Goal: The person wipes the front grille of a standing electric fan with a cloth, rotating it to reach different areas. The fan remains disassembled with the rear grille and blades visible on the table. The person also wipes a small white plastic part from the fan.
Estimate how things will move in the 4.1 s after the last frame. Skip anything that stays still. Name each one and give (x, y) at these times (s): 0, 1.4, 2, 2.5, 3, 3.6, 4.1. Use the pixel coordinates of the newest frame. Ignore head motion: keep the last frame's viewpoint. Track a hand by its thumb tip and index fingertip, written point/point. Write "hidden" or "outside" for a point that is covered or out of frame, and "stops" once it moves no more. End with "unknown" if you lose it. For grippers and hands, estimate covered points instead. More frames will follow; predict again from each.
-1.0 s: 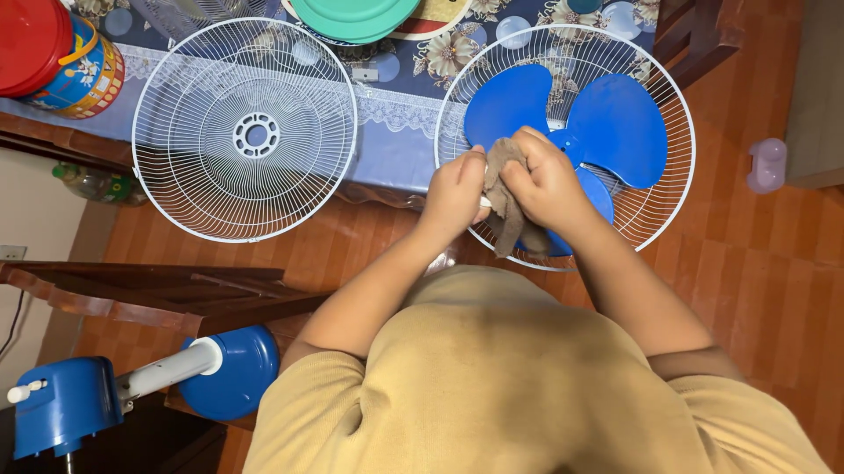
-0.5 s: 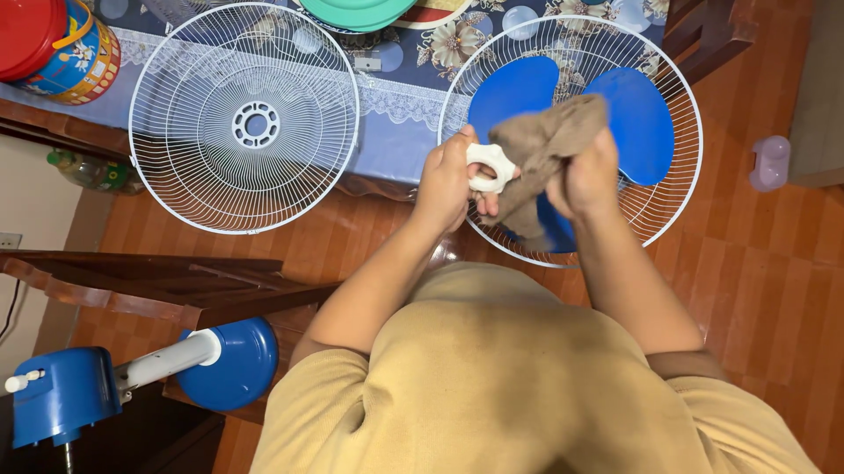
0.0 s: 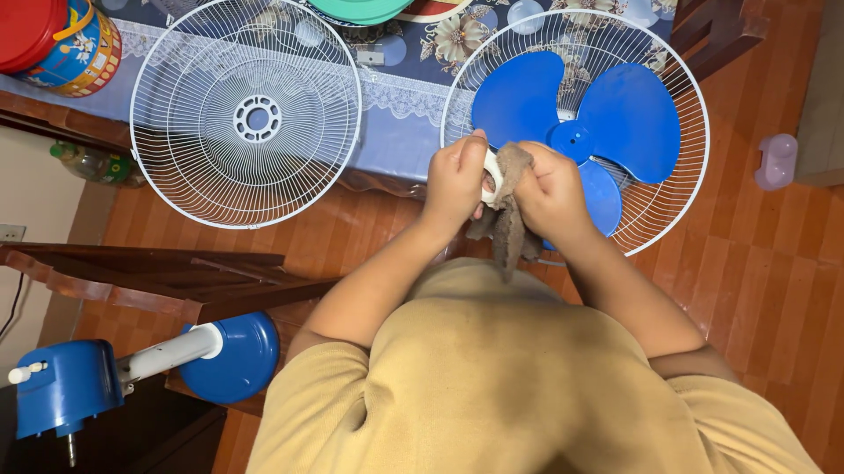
white plastic ring nut: (489, 175) (487, 191) (475, 165) (469, 170) (480, 180) (492, 193) (491, 190)
brown cloth: (509, 200) (503, 195) (498, 195) (487, 192) (497, 200) (509, 194) (509, 209)
left hand: (477, 136)/(489, 167) (480, 145)/(474, 168) (441, 137)/(468, 151) (443, 137)/(472, 153) (457, 151)/(479, 165) (480, 152)/(484, 167) (491, 150)/(489, 173)
right hand: (511, 176)/(495, 172) (499, 185)/(484, 178) (509, 181)/(496, 166) (495, 200)/(476, 173) (507, 195)/(487, 173) (510, 189)/(495, 163) (519, 188)/(504, 171)

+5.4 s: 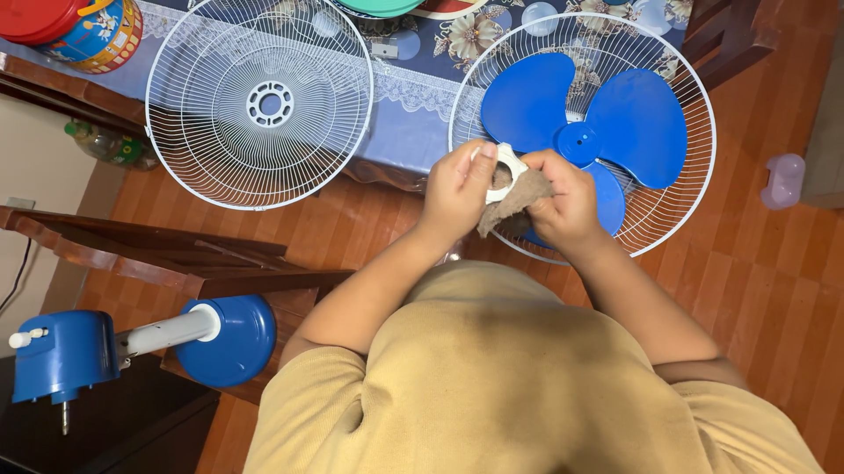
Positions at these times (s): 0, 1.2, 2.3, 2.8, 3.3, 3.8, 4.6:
white plastic ring nut: (501, 172) (504, 179) (504, 197) (517, 188) (498, 185) (492, 184) (501, 173)
brown cloth: (517, 198) (525, 185) (528, 207) (545, 193) (518, 211) (507, 205) (563, 157)
left hand: (494, 152)/(492, 174) (495, 142)/(501, 168) (512, 152)/(502, 178) (511, 141)/(512, 172) (490, 147)/(489, 173) (493, 141)/(492, 167) (485, 142)/(495, 140)
right hand: (523, 190)/(517, 169) (529, 173)/(514, 152) (543, 198)/(519, 169) (540, 187)/(528, 173) (521, 204)/(516, 177) (521, 188)/(509, 165) (556, 147)/(566, 129)

